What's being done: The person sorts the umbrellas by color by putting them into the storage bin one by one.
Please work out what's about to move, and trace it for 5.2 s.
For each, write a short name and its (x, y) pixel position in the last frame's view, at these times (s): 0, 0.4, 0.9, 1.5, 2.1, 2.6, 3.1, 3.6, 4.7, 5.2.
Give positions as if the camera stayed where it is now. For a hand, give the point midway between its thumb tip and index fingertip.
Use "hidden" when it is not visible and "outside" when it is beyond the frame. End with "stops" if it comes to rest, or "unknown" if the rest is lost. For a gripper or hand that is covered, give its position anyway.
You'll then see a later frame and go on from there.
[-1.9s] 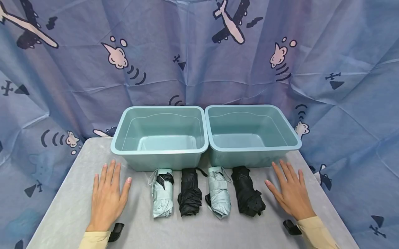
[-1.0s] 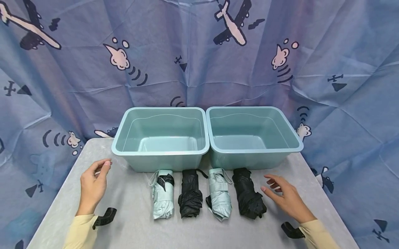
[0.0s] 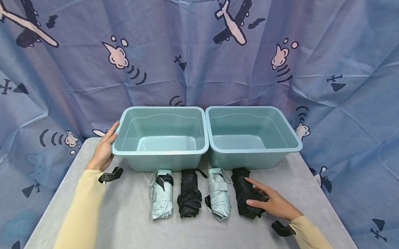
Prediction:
black folded umbrella: (247, 193) (244, 193) (243, 193) (250, 192) (247, 188) (215, 162) (184, 136) (164, 123) (142, 130) (137, 133)
right hand: (252, 188) (246, 188) (241, 188) (250, 185) (249, 182) (219, 157) (188, 132) (167, 116) (143, 123) (140, 126)

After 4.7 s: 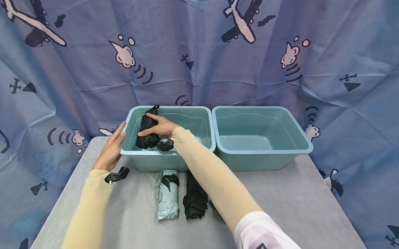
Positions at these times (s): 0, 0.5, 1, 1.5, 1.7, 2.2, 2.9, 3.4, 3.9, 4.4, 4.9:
black folded umbrella: (148, 129) (143, 132) (140, 134) (141, 135) (142, 137) (149, 143) stops
right hand: (150, 123) (146, 125) (143, 127) (145, 130) (145, 131) (145, 127) (155, 121) (172, 130) (195, 147) (222, 167) (242, 181)

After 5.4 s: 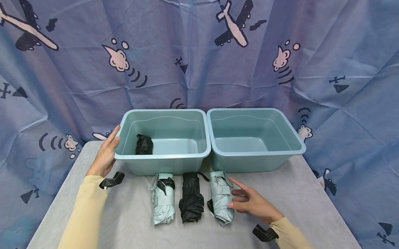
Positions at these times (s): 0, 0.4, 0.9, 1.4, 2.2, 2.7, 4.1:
light blue folded umbrella: (221, 198) (221, 198) (220, 197) (218, 196) (225, 197) (231, 193) (230, 125)
right hand: (235, 189) (226, 188) (219, 191) (216, 192) (224, 190) (232, 185) (234, 122)

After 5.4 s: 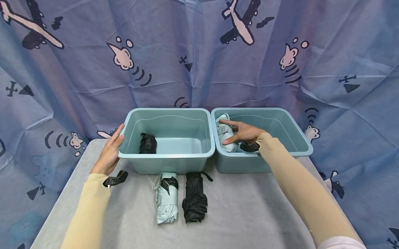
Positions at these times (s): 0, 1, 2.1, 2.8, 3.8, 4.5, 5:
light blue folded umbrella: (226, 133) (224, 137) (224, 144) stops
right hand: (228, 132) (228, 134) (229, 132) (232, 129) (243, 152) (220, 182) (206, 187)

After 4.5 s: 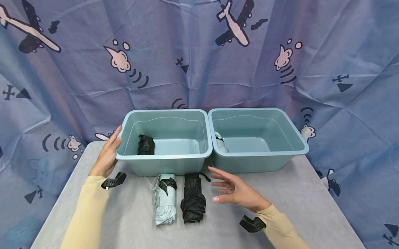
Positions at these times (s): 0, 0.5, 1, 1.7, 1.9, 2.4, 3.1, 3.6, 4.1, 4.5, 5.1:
black folded umbrella: (193, 199) (193, 199) (193, 198) (190, 199) (189, 199) (190, 199) (187, 200) (178, 173) (170, 138) (163, 128) (156, 135)
right hand: (218, 182) (204, 187) (195, 189) (190, 194) (188, 194) (189, 193) (190, 195) (182, 169) (174, 132) (166, 121) (158, 129)

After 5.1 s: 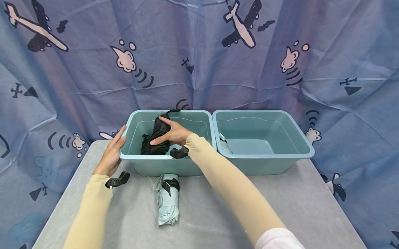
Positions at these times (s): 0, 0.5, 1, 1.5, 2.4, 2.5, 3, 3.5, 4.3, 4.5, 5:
black folded umbrella: (160, 136) (160, 137) (160, 138) (159, 139) (158, 144) (158, 144) (162, 146) stops
right hand: (163, 129) (162, 132) (162, 133) (162, 134) (161, 136) (162, 136) (163, 135) (165, 132) (180, 135) (184, 140) (190, 160)

